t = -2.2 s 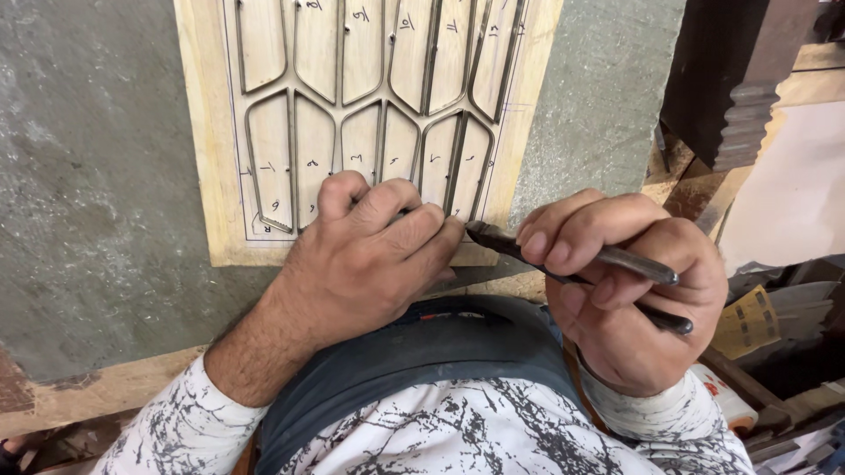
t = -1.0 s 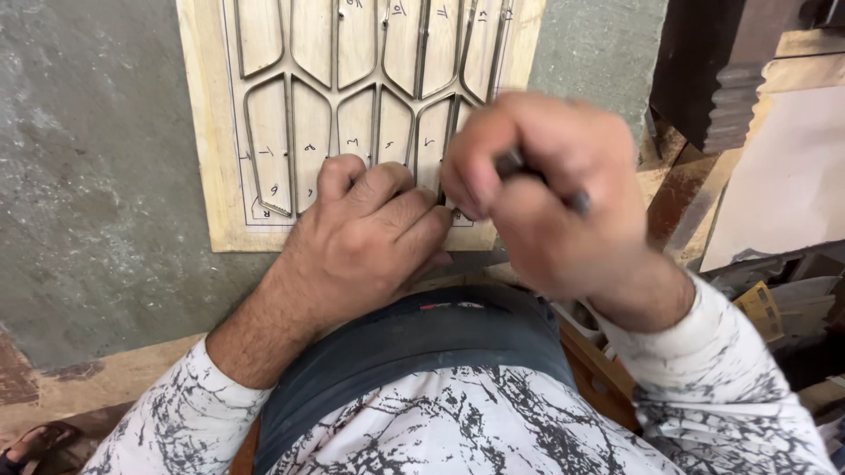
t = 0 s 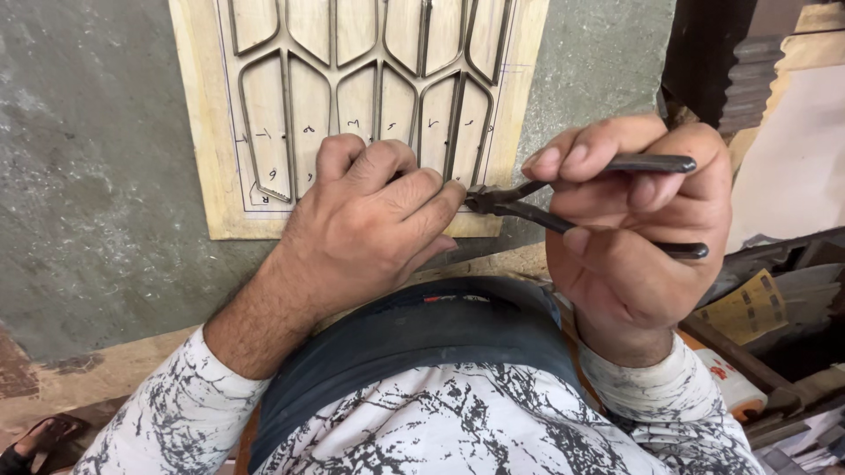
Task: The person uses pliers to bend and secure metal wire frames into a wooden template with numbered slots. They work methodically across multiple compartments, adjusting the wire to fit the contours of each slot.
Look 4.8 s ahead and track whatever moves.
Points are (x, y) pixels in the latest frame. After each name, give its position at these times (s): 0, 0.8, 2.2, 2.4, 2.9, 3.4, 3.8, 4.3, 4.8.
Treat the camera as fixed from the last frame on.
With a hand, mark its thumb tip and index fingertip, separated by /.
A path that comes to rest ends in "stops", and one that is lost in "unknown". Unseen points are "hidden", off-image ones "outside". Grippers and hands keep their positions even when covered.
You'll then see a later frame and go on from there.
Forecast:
dark metal pliers: (541, 218) (574, 238) (530, 209) (528, 209) (516, 226) (552, 189) (558, 160) (530, 213) (523, 220)
left hand: (451, 249)/(455, 191) (455, 238)/(455, 199) (444, 245)/(455, 185) (446, 243)/(453, 185) (448, 233)/(452, 189) (449, 232)/(444, 190) (447, 248)/(453, 177) stops
right hand: (581, 217)/(652, 192) (571, 248)/(610, 223) (574, 183)/(637, 163) (570, 186)/(635, 176) (554, 222)/(618, 218) (524, 185)/(509, 201) (607, 134)/(638, 46) (571, 209)/(629, 175) (561, 212)/(615, 211)

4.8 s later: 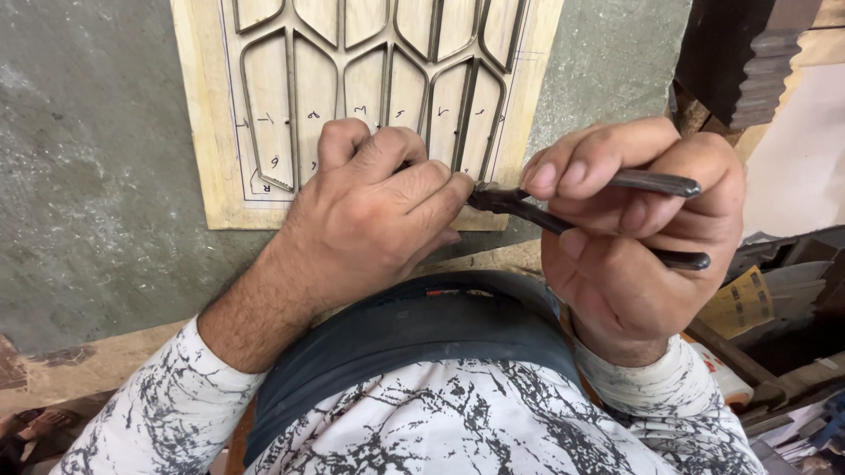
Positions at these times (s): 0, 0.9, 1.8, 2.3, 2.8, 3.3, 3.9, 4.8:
dark metal pliers: (543, 219) (514, 207) (560, 213) (537, 222) (531, 232) (528, 229) (564, 218) (591, 209)
left hand: (453, 239)/(463, 183) (448, 226)/(457, 178) (442, 256)/(460, 180) (449, 239)/(459, 185) (449, 220)/(448, 192) (452, 214)/(447, 191) (454, 216)/(442, 199) (446, 247)/(449, 182)
right hand: (583, 212)/(643, 212) (553, 174)/(572, 157) (609, 211)/(692, 173) (583, 214)/(643, 210) (562, 217)/(622, 240) (557, 223)/(631, 222) (570, 222)/(606, 192) (648, 182)/(731, 159)

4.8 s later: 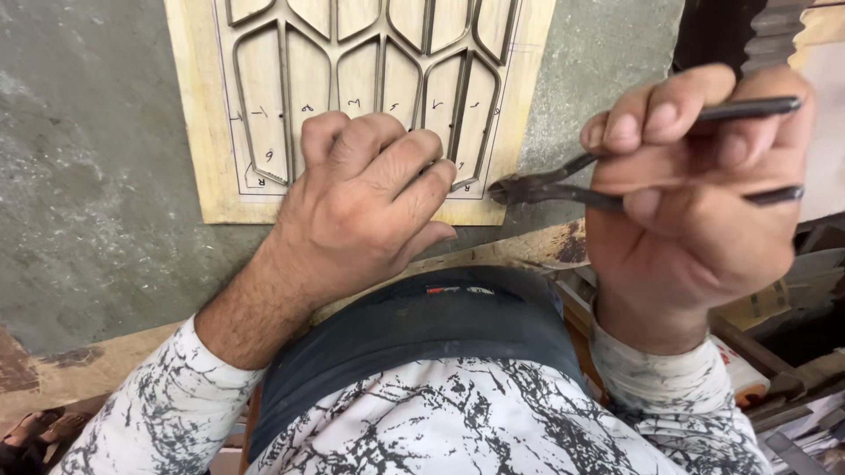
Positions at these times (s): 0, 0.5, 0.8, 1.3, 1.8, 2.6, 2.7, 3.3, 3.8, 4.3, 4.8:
dark metal pliers: (590, 197) (568, 208) (545, 212) (527, 241) (517, 259) (535, 246) (534, 245) (518, 250) (546, 250) (543, 250) (535, 247)
left hand: (445, 237)/(447, 171) (454, 232)/(440, 180) (452, 230)/(435, 185) (448, 218)/(423, 196) (458, 222)/(424, 194) (454, 232)/(431, 196) (453, 229)/(430, 195) (439, 201)/(423, 198) (450, 235)/(435, 180) (455, 220)/(426, 197) (453, 224)/(429, 198)
right hand: (648, 168)/(732, 142) (620, 218)/(718, 183) (594, 229)/(681, 191) (554, 264)/(637, 239) (534, 297)/(617, 310) (556, 283)/(650, 267) (556, 282)/(646, 270) (533, 294)/(601, 326) (573, 294)/(675, 274) (565, 298)/(664, 279) (557, 284)/(636, 294)

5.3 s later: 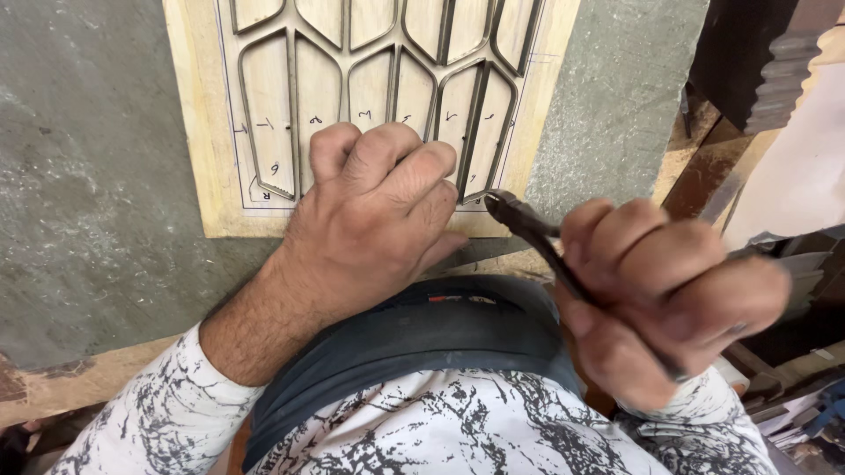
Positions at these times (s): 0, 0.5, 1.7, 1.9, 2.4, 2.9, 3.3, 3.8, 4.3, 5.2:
dark metal pliers: (560, 268) (560, 262) (568, 258) (560, 266) (591, 250) (575, 252) (576, 247) (530, 211) (618, 188) (541, 166)
right hand: (585, 302)/(685, 316) (586, 306)/(683, 299) (596, 300)/(702, 294) (584, 294)/(660, 337) (630, 285)/(759, 261) (608, 289)/(705, 269) (602, 266)/(690, 270) (596, 200)/(642, 195) (695, 157)/(764, 13) (581, 131)/(544, 17)

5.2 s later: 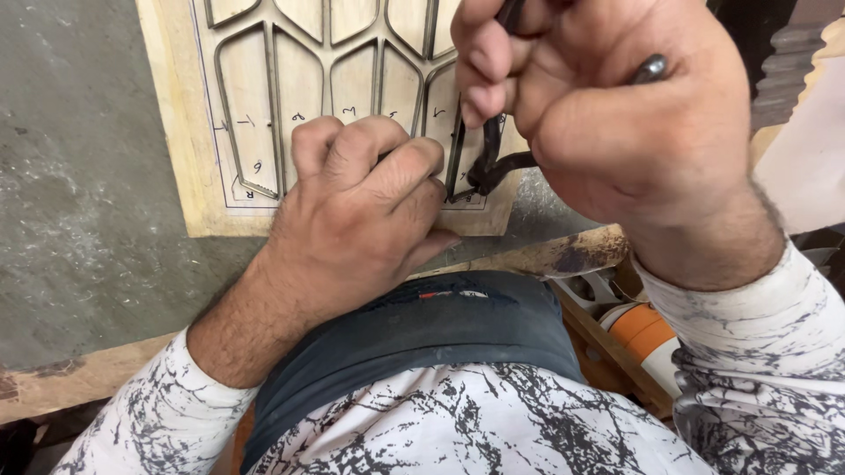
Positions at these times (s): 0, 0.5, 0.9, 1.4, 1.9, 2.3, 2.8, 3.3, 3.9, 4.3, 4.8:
dark metal pliers: (518, 160) (526, 140) (610, 187) (560, 221) (541, 228) (530, 233) (538, 234) (523, 229) (593, 211) (540, 222) (526, 227)
left hand: (450, 245)/(429, 197) (441, 249)/(425, 203) (440, 249)/(426, 198) (439, 245)/(428, 193) (446, 245)/(447, 183) (441, 236)/(448, 180) (450, 213)/(453, 179) (441, 220)/(450, 181) (441, 251)/(446, 175) (439, 249)/(450, 178) (443, 232)/(449, 181)
right hand: (557, 124)/(509, 12) (526, 88)/(523, 51) (658, 141)/(718, 62) (618, 224)/(711, 162) (590, 232)/(679, 203) (576, 240)/(662, 206) (580, 245)/(670, 207) (569, 181)/(589, 188) (653, 175)/(735, 113) (609, 193)/(674, 171) (576, 214)/(651, 196)

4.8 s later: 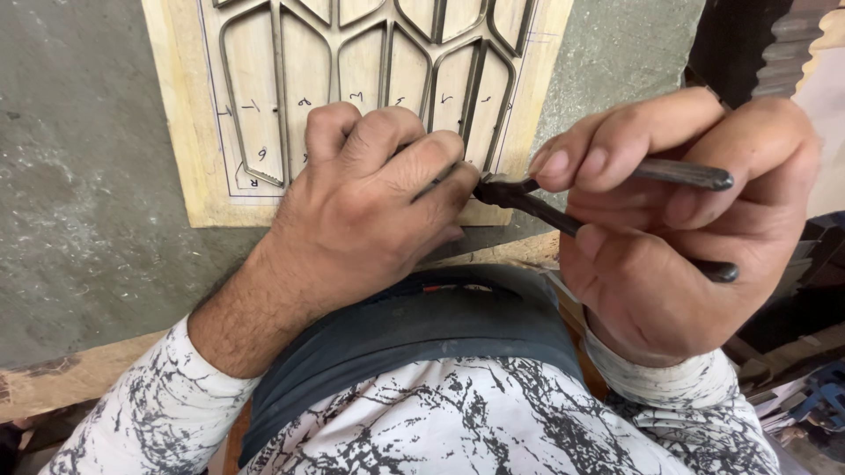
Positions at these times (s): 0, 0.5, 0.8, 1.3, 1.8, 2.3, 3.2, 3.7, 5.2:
dark metal pliers: (557, 219) (553, 224) (542, 231) (547, 202) (612, 185) (563, 209) (515, 183) (621, 168) (567, 191)
left hand: (461, 223)/(472, 170) (463, 199)/(469, 169) (464, 200)/(467, 171) (457, 206)/(452, 189) (455, 236)/(467, 161) (456, 239)/(467, 170) (453, 234)/(453, 182) (457, 236)/(438, 192) (450, 241)/(438, 195)
right hand: (608, 206)/(700, 189) (608, 208)/(697, 200) (597, 220)/(675, 209) (585, 148)/(575, 142) (696, 134)/(801, 93) (641, 181)/(689, 161) (551, 119)/(513, 119) (685, 141)/(752, 75) (623, 159)/(658, 69)

